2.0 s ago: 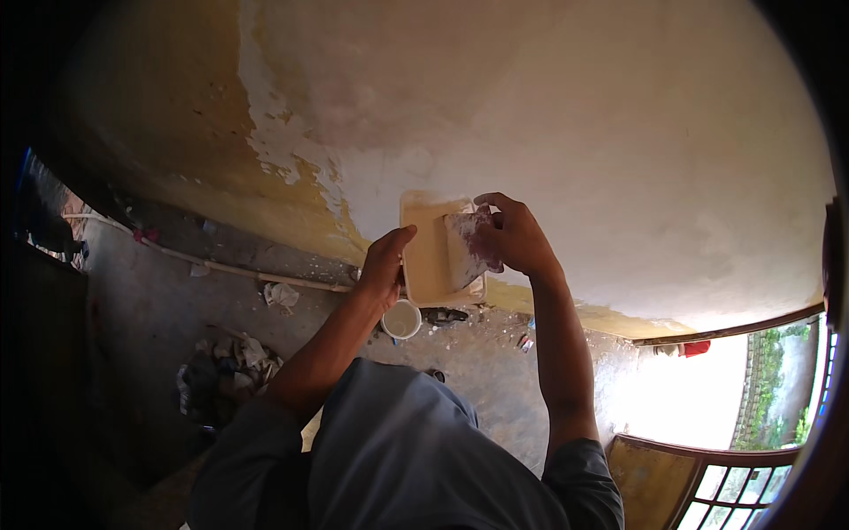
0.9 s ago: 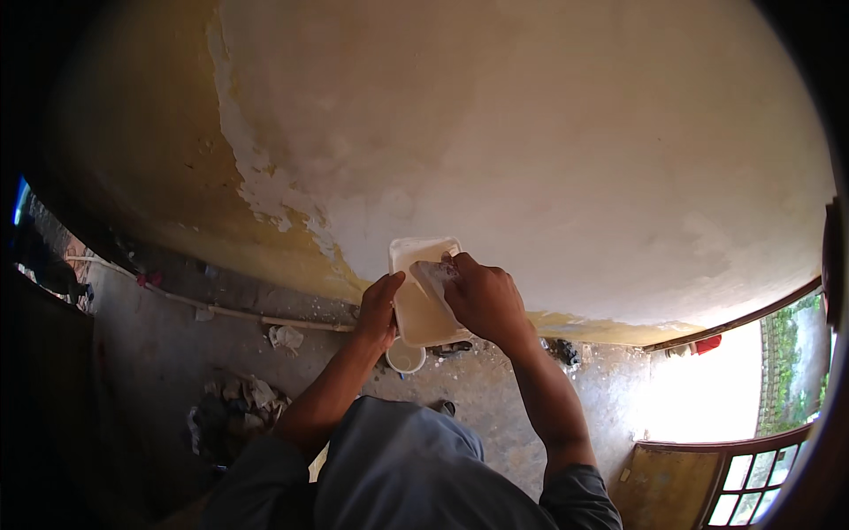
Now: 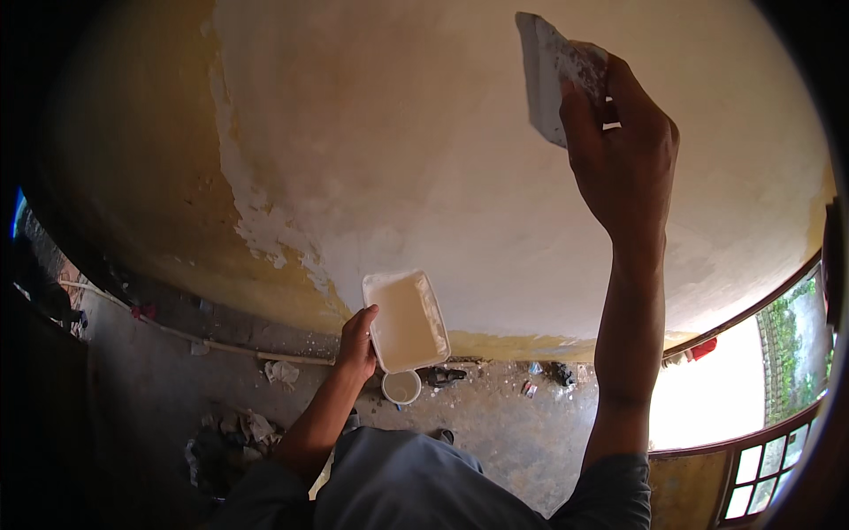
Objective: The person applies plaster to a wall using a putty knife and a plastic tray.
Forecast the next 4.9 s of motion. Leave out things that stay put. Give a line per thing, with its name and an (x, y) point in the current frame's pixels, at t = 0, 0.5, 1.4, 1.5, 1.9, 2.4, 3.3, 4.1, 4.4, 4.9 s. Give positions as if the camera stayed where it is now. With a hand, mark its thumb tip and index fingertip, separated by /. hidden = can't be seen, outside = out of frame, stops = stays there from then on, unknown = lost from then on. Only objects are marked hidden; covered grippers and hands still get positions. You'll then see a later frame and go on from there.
white rectangular plastic tray: (406, 321) (397, 327) (399, 331) (403, 330) (406, 334) (399, 331) (393, 333) (401, 335) (399, 335) (392, 340)
wide plaster-covered putty knife: (557, 77) (470, 204) (619, 103) (601, 95) (491, 229) (471, 172) (512, 159) (439, 254) (450, 226) (543, 134)
left hand: (374, 307)/(386, 307) (363, 316)/(376, 314) (367, 318)/(381, 317) (370, 317)/(384, 316) (373, 322)/(386, 321) (367, 319)/(379, 316) (362, 321)/(377, 319) (368, 324)/(381, 323) (368, 325)/(382, 323) (362, 328)/(375, 325)
right hand: (558, 91)/(561, 83) (458, 233)/(461, 206) (611, 120)/(613, 94) (585, 114)/(596, 98) (495, 245)/(498, 221) (495, 157)/(500, 178) (533, 136)/(539, 151) (438, 261)/(445, 257) (449, 230)/(457, 228) (568, 106)/(554, 113)

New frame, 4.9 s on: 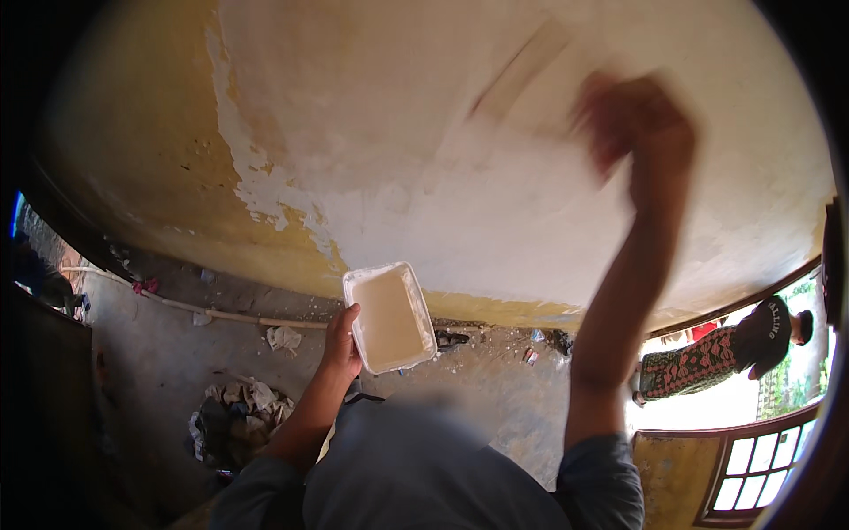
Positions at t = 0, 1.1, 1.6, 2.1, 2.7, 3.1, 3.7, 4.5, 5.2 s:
white rectangular plastic tray: (390, 318) (391, 318) (385, 318) (390, 313) (420, 318) (429, 318) (434, 315) (430, 314) (418, 305)
wide plaster-covered putty knife: (593, 117) (522, 220) (449, 185) (610, 175) (428, 311) (432, 313) (442, 315) (439, 315) (448, 293)
left hand: (357, 305)/(372, 301) (355, 305)/(370, 302) (350, 305)/(367, 303) (357, 299)/(372, 295) (392, 300)/(406, 296) (401, 298)/(413, 298) (405, 297)/(422, 296) (401, 297)/(418, 292) (388, 285)/(403, 285)
right hand: (630, 89)/(607, 93) (535, 229)/(535, 229) (494, 203)/(498, 203) (617, 183)/(616, 183) (441, 300)/(452, 298) (442, 300)/(446, 300) (454, 300)/(459, 295) (448, 300)/(452, 293) (473, 286)/(470, 284)

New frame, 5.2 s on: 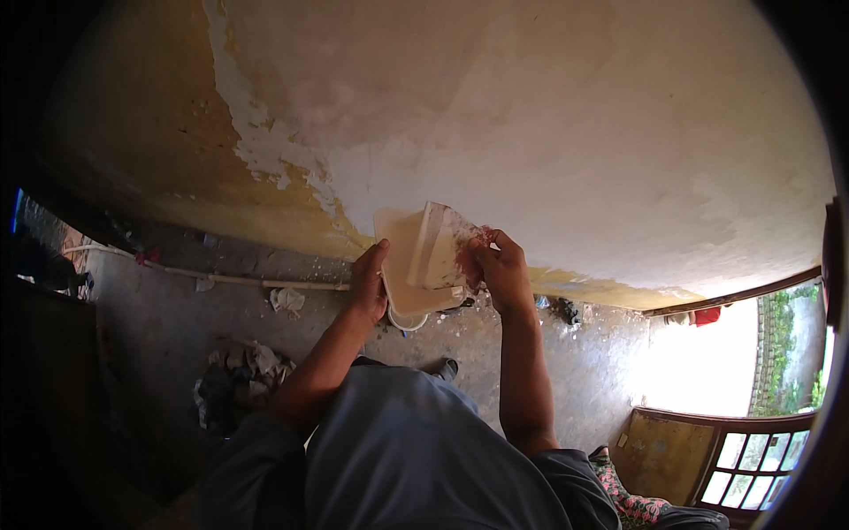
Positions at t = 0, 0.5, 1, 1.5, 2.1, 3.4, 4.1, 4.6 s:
white rectangular plastic tray: (417, 262) (371, 237) (372, 263) (382, 266) (359, 263) (363, 263) (377, 264) (376, 264)
wide plaster-covered putty knife: (447, 249) (461, 179) (489, 118) (531, 52) (435, 175) (488, 124) (592, 111) (599, 145)
left hand: (385, 242)/(400, 242) (334, 227)/(351, 222) (334, 253)/(352, 246) (346, 253)/(364, 248) (321, 257)/(339, 249) (325, 257)/(344, 248) (338, 253)/(357, 247) (337, 254)/(356, 246)
right hand: (474, 242)/(470, 240) (471, 197)/(463, 194) (519, 112)/(505, 117) (579, 63)/(553, 56) (449, 173)/(437, 173) (511, 167)/(501, 153) (587, 141)/(579, 133) (591, 176)/(585, 164)

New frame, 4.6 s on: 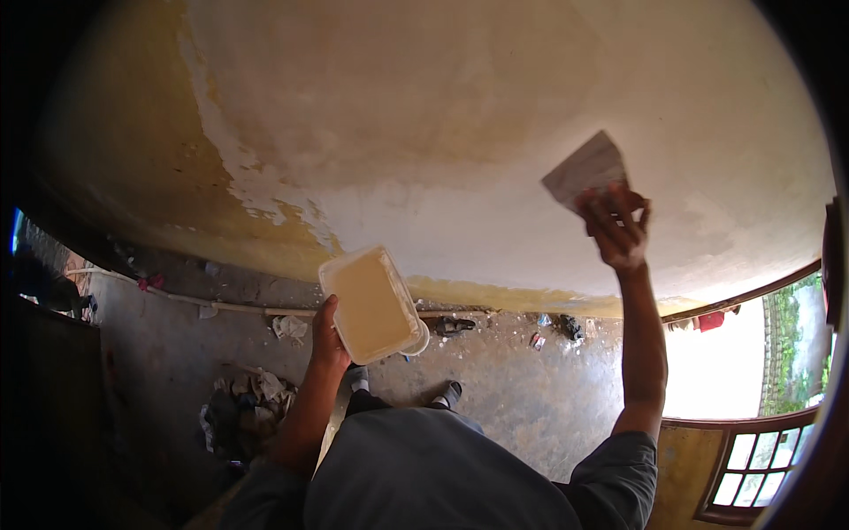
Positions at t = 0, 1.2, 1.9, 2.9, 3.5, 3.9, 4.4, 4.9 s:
white rectangular plastic tray: (371, 305) (367, 314) (400, 306) (453, 310) (454, 309) (433, 286) (403, 295) (401, 305)
wide plaster-covered putty knife: (589, 176) (526, 232) (606, 257) (464, 309) (459, 297) (484, 255) (522, 191) (501, 236)
left hand: (332, 297)/(351, 287) (330, 305)/(350, 296) (366, 293)/(384, 288) (432, 291)/(443, 292) (429, 289)/(439, 288) (400, 270)/(411, 268) (366, 283)/(382, 277) (364, 292)/(380, 286)
right hand: (582, 209)/(575, 198) (522, 256)/(514, 245) (607, 279)/(610, 264) (470, 302)/(486, 277) (475, 289)/(482, 274) (509, 268)/(503, 267) (557, 192)/(548, 193) (519, 246)/(509, 241)

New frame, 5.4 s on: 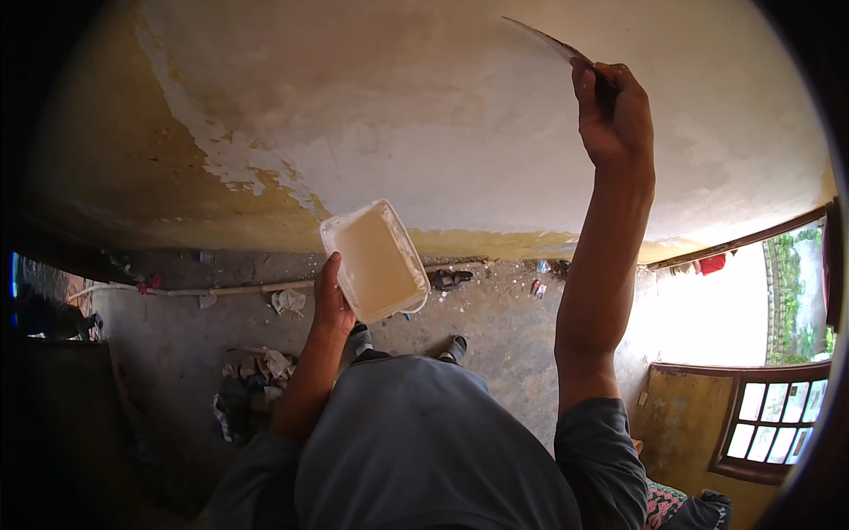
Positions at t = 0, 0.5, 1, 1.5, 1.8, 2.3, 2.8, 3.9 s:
white rectangular plastic tray: (375, 261) (373, 263) (364, 269) (358, 270) (361, 261) (359, 259) (369, 261) (483, 264)
wide plaster-covered putty knife: (562, 50) (463, 104) (437, 127) (485, 151) (400, 147) (454, 148) (539, 156) (503, 258)
right hand: (599, 76)/(586, 73) (438, 123)/(458, 111) (441, 152)/(453, 136) (477, 162)/(489, 148) (425, 165)/(433, 139) (451, 162)/(459, 157) (518, 168)/(529, 164) (511, 252)/(527, 232)

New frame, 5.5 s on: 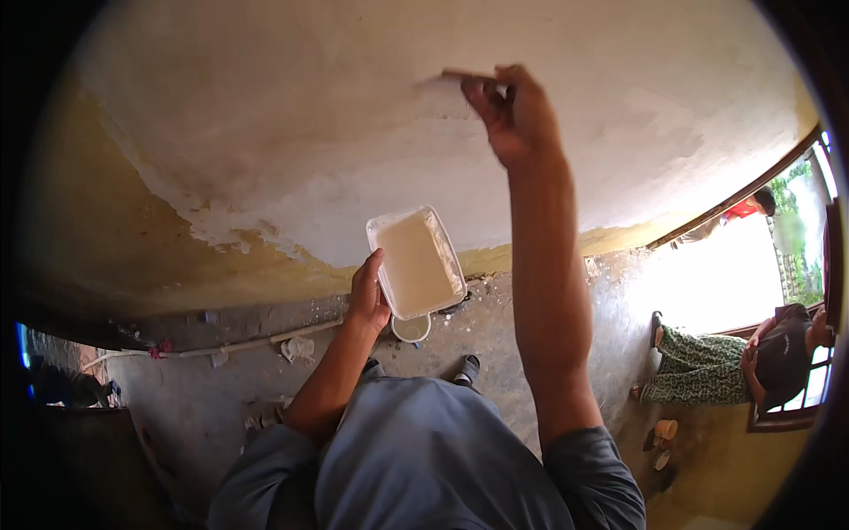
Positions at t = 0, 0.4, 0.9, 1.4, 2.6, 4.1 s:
white rectangular plastic tray: (417, 262) (410, 266) (405, 272) (393, 277) (391, 280) (382, 284)
wide plaster-covered putty knife: (471, 82) (503, 135) (512, 5) (576, 118) (404, 69) (602, 60)
left hand: (379, 250)/(395, 248) (373, 258)/(389, 253) (369, 263)/(385, 258) (355, 272)/(370, 265) (353, 275)/(369, 266) (344, 279)/(361, 270)
right hand: (508, 60)/(507, 68) (539, 140)/(528, 134) outside (579, 132)/(581, 126) (424, 98)/(435, 70) (610, 68)/(619, 66)

